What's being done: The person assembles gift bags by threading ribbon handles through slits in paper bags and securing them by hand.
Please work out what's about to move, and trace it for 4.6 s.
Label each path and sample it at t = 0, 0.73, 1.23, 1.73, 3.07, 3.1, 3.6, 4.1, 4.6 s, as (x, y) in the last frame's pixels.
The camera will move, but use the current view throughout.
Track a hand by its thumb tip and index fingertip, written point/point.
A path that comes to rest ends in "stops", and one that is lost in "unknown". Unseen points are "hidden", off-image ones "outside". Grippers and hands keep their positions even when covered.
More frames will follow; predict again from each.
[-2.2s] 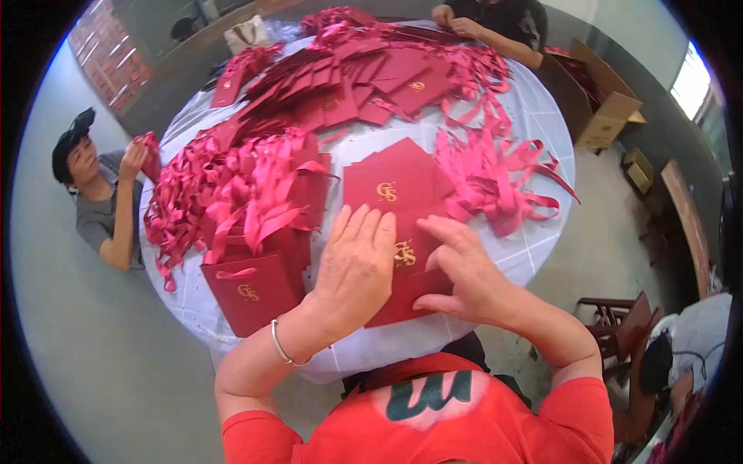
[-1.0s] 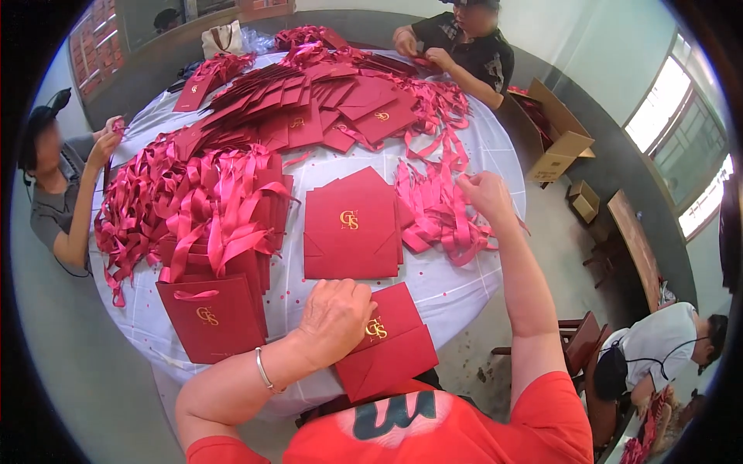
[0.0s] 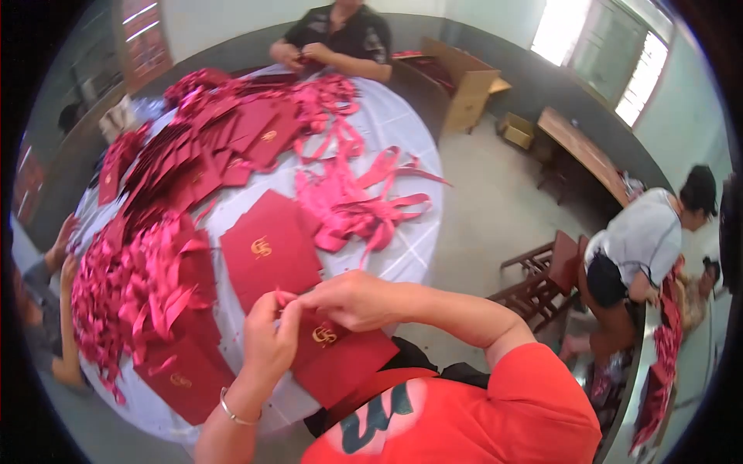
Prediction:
pink satin ribbon: (367, 255) (375, 256) (365, 253) (344, 222) (398, 250) (398, 250) (404, 251) (405, 252) (399, 249)
left hand: (294, 302)/(292, 303) (282, 302)/(293, 307) (286, 311)/(300, 311) (319, 338)/(307, 310) (313, 326)/(320, 315) (313, 325)/(320, 315) (326, 334)/(335, 325) (328, 336)/(336, 327) (332, 328)/(335, 327)
right hand: (329, 312)/(298, 305) (326, 319)/(312, 296) (302, 319)/(293, 303) (346, 232)/(345, 222) (340, 304)/(333, 300) (339, 305)/(332, 301) (338, 307)/(329, 303) (336, 311)/(329, 306) (355, 310)/(347, 300)

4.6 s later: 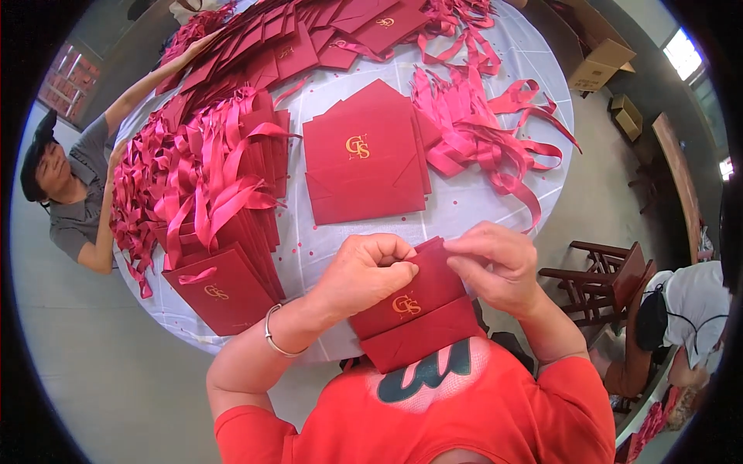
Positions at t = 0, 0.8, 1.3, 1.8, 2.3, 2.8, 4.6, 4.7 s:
red paper gift bag with gold logo: (412, 309) (411, 308) (411, 314) (418, 316) (423, 320) (423, 321) (414, 313) (415, 313)
pink satin ribbon: (531, 209) (528, 217) (521, 218) (464, 276) (466, 288) (463, 290) (459, 260) (461, 260)
left hand: (415, 269)/(418, 269) (407, 261)/(413, 260) (408, 264)/(415, 257) (407, 275)/(402, 260) (418, 284)/(409, 270) (420, 291)/(413, 277) (415, 261)/(415, 251) (416, 260)/(414, 251)
right hand: (452, 261)/(449, 247) (434, 279)/(432, 271) (433, 269)/(431, 264) (431, 268)/(427, 258) (416, 275)/(402, 262) (399, 241)/(393, 230) (486, 269)/(486, 254) (492, 267)/(493, 255)

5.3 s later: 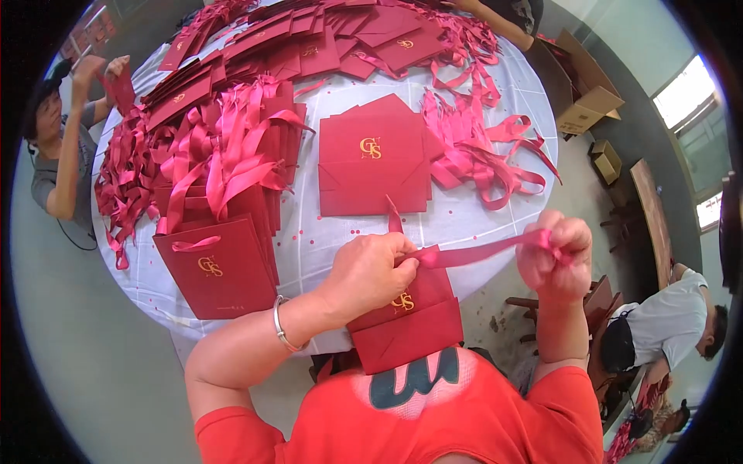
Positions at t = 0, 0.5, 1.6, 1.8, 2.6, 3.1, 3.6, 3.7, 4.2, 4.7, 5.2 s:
red paper gift bag with gold logo: (403, 312) (403, 304) (410, 297) (407, 300) (409, 296) (409, 298) (407, 299) (407, 297) (410, 308) (415, 308) (419, 298)
pink satin ribbon: (478, 252) (409, 250) (417, 225) (412, 228) (410, 223) (408, 224) (406, 225) (406, 223) (463, 272) (408, 228) (446, 294)
left hand: (410, 265)/(407, 256) (392, 257)/(400, 233) (371, 259)/(382, 263) (376, 261)/(384, 267) (394, 274)/(390, 274) (390, 257)/(389, 265) (388, 255)/(390, 265) (389, 253)/(391, 264) (375, 261)/(384, 267) (374, 259)/(383, 267) (384, 265)/(384, 260)
right hand: (569, 280)/(553, 239) (424, 253)/(419, 244) (425, 261)/(416, 244) (416, 267)/(411, 252) (426, 267)/(431, 255) (416, 272)/(419, 263) (410, 272)/(407, 265) (411, 273)/(407, 265) (395, 281)/(397, 277) (387, 272)/(390, 270) (425, 213)/(423, 210)

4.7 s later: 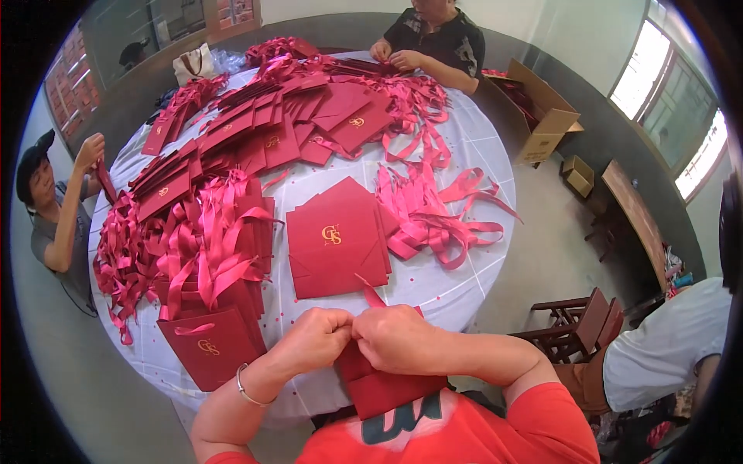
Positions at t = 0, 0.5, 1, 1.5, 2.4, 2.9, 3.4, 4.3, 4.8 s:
pink satin ribbon: (375, 299) (416, 352) (416, 356) (416, 360) (398, 341) (405, 346) (403, 347) (402, 337) (397, 332)
left hand: (350, 329)/(360, 335) (357, 334)/(357, 330) (366, 340)/(357, 331) (362, 342)/(351, 335) (364, 344)/(362, 333) (366, 345)/(367, 336) (364, 347)/(375, 333) (375, 352)/(393, 334) (367, 343)/(382, 327)
right hand: (362, 339)/(365, 337) (383, 287)/(382, 284) (365, 328)/(354, 321) (361, 333)/(350, 320) (391, 280)/(392, 279) (379, 289)/(387, 287) (382, 283)/(385, 278) (369, 255)/(373, 248) (424, 258)/(426, 257)

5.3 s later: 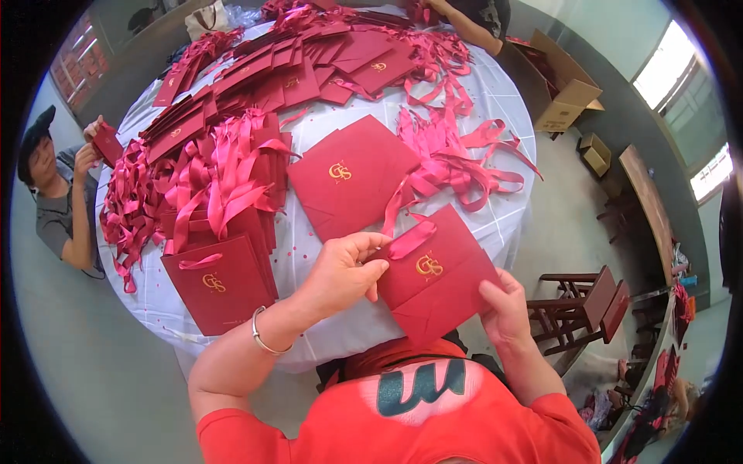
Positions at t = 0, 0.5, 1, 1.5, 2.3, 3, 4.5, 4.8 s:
red paper gift bag with gold logo: (434, 274) (417, 246) (395, 288) (395, 287) (394, 293) (384, 300) stops
pink satin ribbon: (411, 240) (395, 175) (394, 194) (391, 193) (396, 200) stops
pink satin ribbon: hidden hidden hidden (469, 175) (463, 184) (445, 226) (447, 217) (446, 217)
left hand: (387, 261)/(390, 240) (351, 223)/(355, 222) (371, 256)/(366, 248) (370, 259)/(368, 241) (382, 256)/(381, 239) (380, 253)/(381, 251) (384, 255)/(393, 254) (380, 254)/(387, 253)
right hand: (482, 283)/(479, 269) (432, 295)/(413, 277) (381, 356)/(379, 330) (476, 180)/(485, 177) (460, 203)/(463, 195) (412, 283)/(409, 273) (408, 264)/(408, 255) (406, 264)/(403, 257)

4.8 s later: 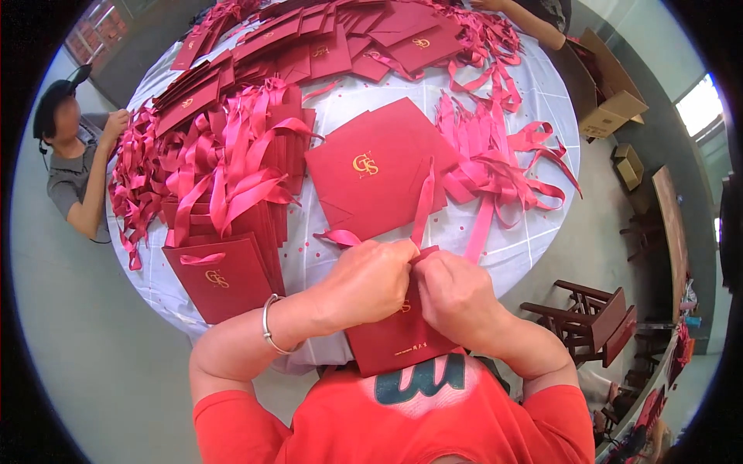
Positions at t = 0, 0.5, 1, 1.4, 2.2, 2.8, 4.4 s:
red paper gift bag with gold logo: (403, 316) (409, 321) (415, 328) (410, 324) stops
pink satin ribbon: (424, 205) (424, 210) (427, 202) (422, 209) (419, 222) (413, 222) (410, 218)
pink satin ribbon: (479, 232) (447, 270) (462, 278) (464, 280) (474, 272) (477, 265) (421, 258)
left hand: (401, 262)/(409, 260) (416, 281)/(414, 264) (423, 293)/(421, 270) (418, 281)/(416, 259) (420, 289)/(421, 270) (419, 284)/(418, 270) (390, 272)/(406, 267)
right hand: (427, 276)/(426, 270) (440, 250)/(438, 242) (426, 279)/(453, 276) (422, 263)/(435, 270) (424, 178)/(425, 178) (448, 205)/(450, 196) (435, 274)/(436, 264)

